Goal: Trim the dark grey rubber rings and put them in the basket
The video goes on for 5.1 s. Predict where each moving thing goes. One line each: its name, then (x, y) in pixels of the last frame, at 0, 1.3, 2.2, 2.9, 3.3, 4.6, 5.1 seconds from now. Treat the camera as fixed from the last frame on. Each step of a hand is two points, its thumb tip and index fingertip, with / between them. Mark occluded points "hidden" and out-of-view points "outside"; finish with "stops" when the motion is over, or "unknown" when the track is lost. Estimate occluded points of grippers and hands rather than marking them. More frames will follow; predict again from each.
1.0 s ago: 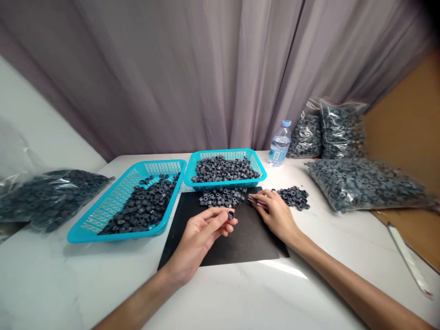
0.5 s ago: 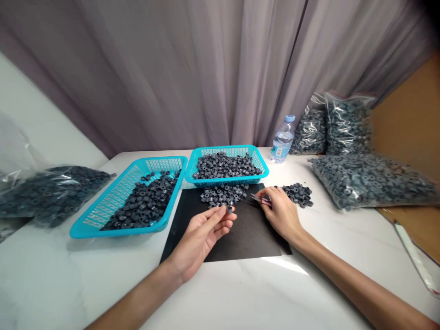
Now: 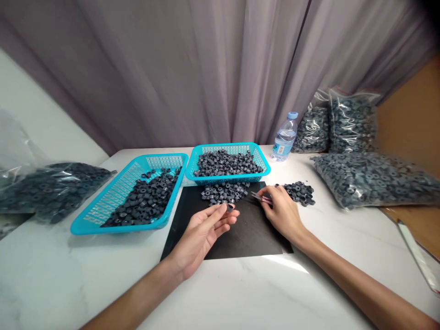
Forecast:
small metal thread snips with pink handle: (261, 198) (254, 215) (252, 214) (253, 212) (251, 212) (250, 203) (252, 204)
dark grey rubber ring: (230, 207) (235, 221) (236, 220) (240, 221) (241, 222) (238, 217) (237, 216)
left hand: (227, 205)/(233, 209) (235, 226)/(242, 217) (234, 227)/(240, 220) (239, 225)/(240, 221) (239, 228)/(240, 223) (237, 221)/(242, 212) (235, 221)/(241, 211)
right hand: (265, 200)/(260, 198) (240, 220)/(243, 220) (238, 220)/(243, 221) (241, 216)/(241, 217) (242, 218)/(243, 215) (253, 205)/(243, 201) (257, 205)/(253, 205)

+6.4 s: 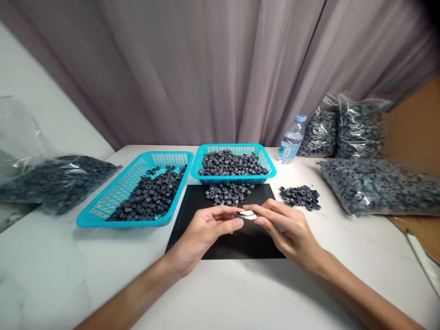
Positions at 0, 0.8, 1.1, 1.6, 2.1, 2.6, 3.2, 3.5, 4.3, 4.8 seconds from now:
small metal thread snips with pink handle: (250, 214) (249, 217) (249, 218) (249, 219) (250, 219) (254, 212) (258, 211) (262, 192) (257, 206) (253, 210)
left hand: (244, 220)/(247, 210) (246, 224)/(246, 214) (246, 226)/(247, 216) (247, 227)/(248, 217) (248, 227)/(249, 218) (246, 226)/(248, 216) (246, 226)/(247, 217) (185, 180)/(188, 174) (245, 226)/(245, 210) (242, 223)/(246, 215)
right hand: (261, 218)/(245, 206) (259, 221)/(246, 209) (258, 223)/(247, 211) (258, 224)/(247, 211) (257, 223)/(248, 211) (264, 218)/(251, 206) (268, 215)/(255, 206) (268, 195)/(262, 197) (251, 209)/(249, 214) (249, 216)/(243, 220)

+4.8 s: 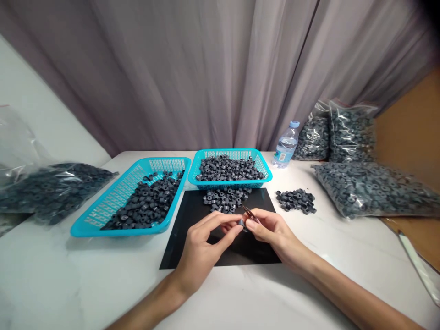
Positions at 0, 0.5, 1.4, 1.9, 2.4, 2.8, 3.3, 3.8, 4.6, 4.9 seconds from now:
small metal thread snips with pink handle: (251, 215) (256, 218) (259, 213) (258, 213) (258, 210) (260, 211) (252, 215) (256, 214) (250, 225) (258, 212)
dark grey rubber ring: (243, 223) (241, 223) (242, 224) (242, 222) (240, 220) (243, 223) (244, 224) (240, 223) (240, 224) (221, 206)
left hand: (239, 229)/(243, 220) (243, 233)/(243, 221) (243, 233)/(244, 221) (243, 230)/(242, 221) (241, 221)/(247, 217) (242, 224)/(251, 221) (243, 225)/(251, 221) (241, 224)/(246, 213) (240, 228)/(245, 217) (219, 206)/(224, 201)
right hand: (247, 222)/(241, 226) (247, 225)/(245, 227) (251, 219)/(251, 225) (253, 217)/(251, 224) (255, 215)/(253, 224) (255, 218)/(256, 225) (248, 218)/(247, 216) (261, 220)/(250, 206) (259, 229)/(246, 213) (263, 217)/(254, 207)

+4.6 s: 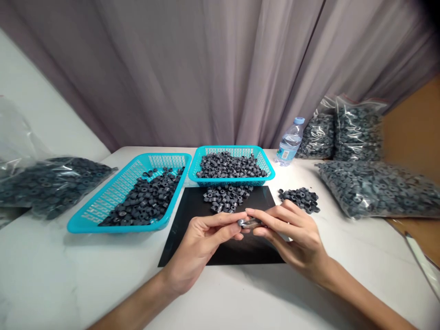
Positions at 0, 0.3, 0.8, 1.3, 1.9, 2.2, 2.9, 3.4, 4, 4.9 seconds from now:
small metal thread snips with pink handle: (252, 224) (260, 210) (254, 210) (254, 207) (250, 222) (250, 224) (279, 200) (274, 201) (264, 205) (247, 221)
dark grey rubber ring: (241, 223) (222, 204) hidden hidden hidden hidden hidden hidden hidden hidden
left hand: (242, 227)/(247, 215) (219, 204)/(224, 198) (148, 189)/(151, 191) (189, 187)/(190, 182) (239, 227)/(242, 221) (238, 220)/(233, 217) (239, 225)/(239, 221) (237, 228)/(240, 220) (239, 230)/(238, 222) (236, 227)/(235, 222)
right hand: (261, 228)/(248, 211) (265, 216)/(256, 205) (251, 214)/(255, 214) (257, 209)/(255, 210) (239, 222)/(241, 226) (238, 228)/(240, 224) (288, 201)/(279, 198) (280, 203)/(274, 201) (261, 207)/(263, 205) (257, 224)/(244, 210)

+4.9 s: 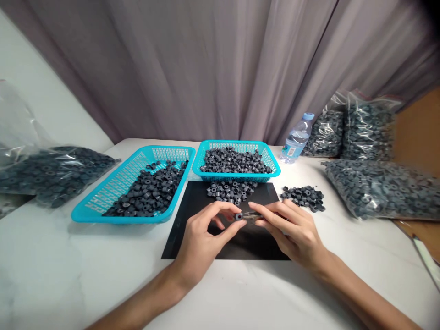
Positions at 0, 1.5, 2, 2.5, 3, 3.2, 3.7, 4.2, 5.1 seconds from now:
small metal thread snips with pink handle: (252, 216) (254, 218) (258, 206) (257, 201) (259, 199) (258, 200) (249, 207) (255, 213) (252, 216)
left hand: (241, 221)/(239, 217) (245, 226)/(243, 221) (244, 220)/(244, 219) (239, 214)/(240, 217) (231, 206)/(239, 211) (231, 207)/(237, 212) (236, 212)/(243, 214) (248, 220)/(252, 213) (249, 220)/(250, 214)
right hand: (262, 220)/(250, 205) (264, 219)/(251, 204) (267, 210)/(255, 195) (262, 206)/(257, 196) (263, 204)/(260, 196) (262, 205)/(259, 199) (257, 212)/(248, 204) (266, 216)/(251, 209) (263, 220)/(247, 211)

